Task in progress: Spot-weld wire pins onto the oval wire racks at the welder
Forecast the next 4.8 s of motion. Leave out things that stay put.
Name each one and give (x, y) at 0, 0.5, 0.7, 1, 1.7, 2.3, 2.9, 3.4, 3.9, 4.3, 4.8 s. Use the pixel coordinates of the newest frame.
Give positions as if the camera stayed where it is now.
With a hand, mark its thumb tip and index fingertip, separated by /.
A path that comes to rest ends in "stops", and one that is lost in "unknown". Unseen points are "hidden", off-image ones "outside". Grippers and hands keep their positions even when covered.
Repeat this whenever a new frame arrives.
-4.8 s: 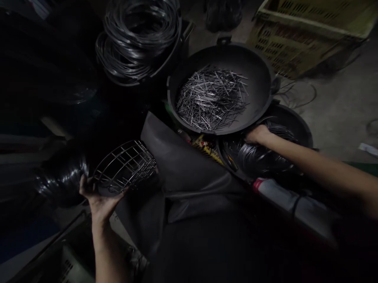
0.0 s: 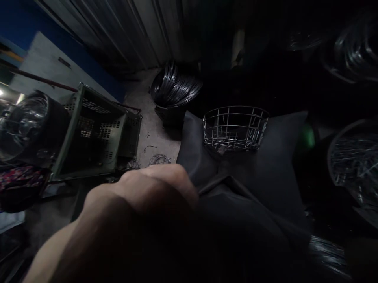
oval wire rack: (234, 129) (233, 124) (236, 123) (242, 102) (243, 72) (238, 73) (235, 70) (238, 59) (245, 56) (247, 57) (239, 78)

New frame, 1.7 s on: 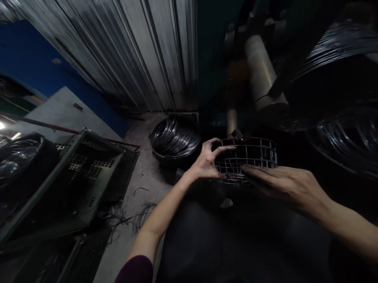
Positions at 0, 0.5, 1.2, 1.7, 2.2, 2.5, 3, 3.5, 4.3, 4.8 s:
oval wire rack: (245, 160) (240, 160) (236, 152) (237, 141) (243, 137) (245, 138) (240, 157) (235, 175) (240, 162) (241, 156)
left hand: (230, 180)/(232, 148) (229, 174)/(231, 143) (231, 158)/(229, 128) (223, 153)/(213, 117) (223, 156)/(211, 126) (224, 154)/(212, 125) (218, 173)/(200, 136) (231, 194)/(236, 161) (225, 185)/(227, 153) (228, 174)/(231, 142)
right hand: (254, 174)/(242, 169) (254, 165)/(244, 160) (253, 147)/(255, 146) outside outside outside outside (321, 231)/(318, 234) (252, 178)/(241, 173) (254, 165)/(246, 161)

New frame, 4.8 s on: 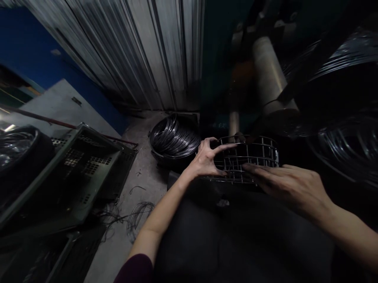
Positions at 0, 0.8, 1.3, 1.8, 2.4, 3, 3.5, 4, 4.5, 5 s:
oval wire rack: (243, 160) (236, 156) (235, 149) (230, 155) (249, 167) (246, 162) (246, 161) (244, 162) (240, 155) (233, 146)
short wire pin: hidden hidden hidden hidden (246, 173) (242, 167) (242, 166) (245, 159) hidden hidden
left hand: (229, 177)/(233, 145) (228, 161)/(230, 131) (216, 158)/(206, 122) (213, 168)/(203, 134) (236, 184)/(238, 154) (236, 178)/(237, 147) (236, 177)/(239, 146) (234, 173)/(237, 144) (233, 158)/(232, 132) (229, 149)/(226, 116)
right hand: (257, 170)/(248, 165) (259, 156)/(261, 152) (323, 178)/(299, 176) unknown

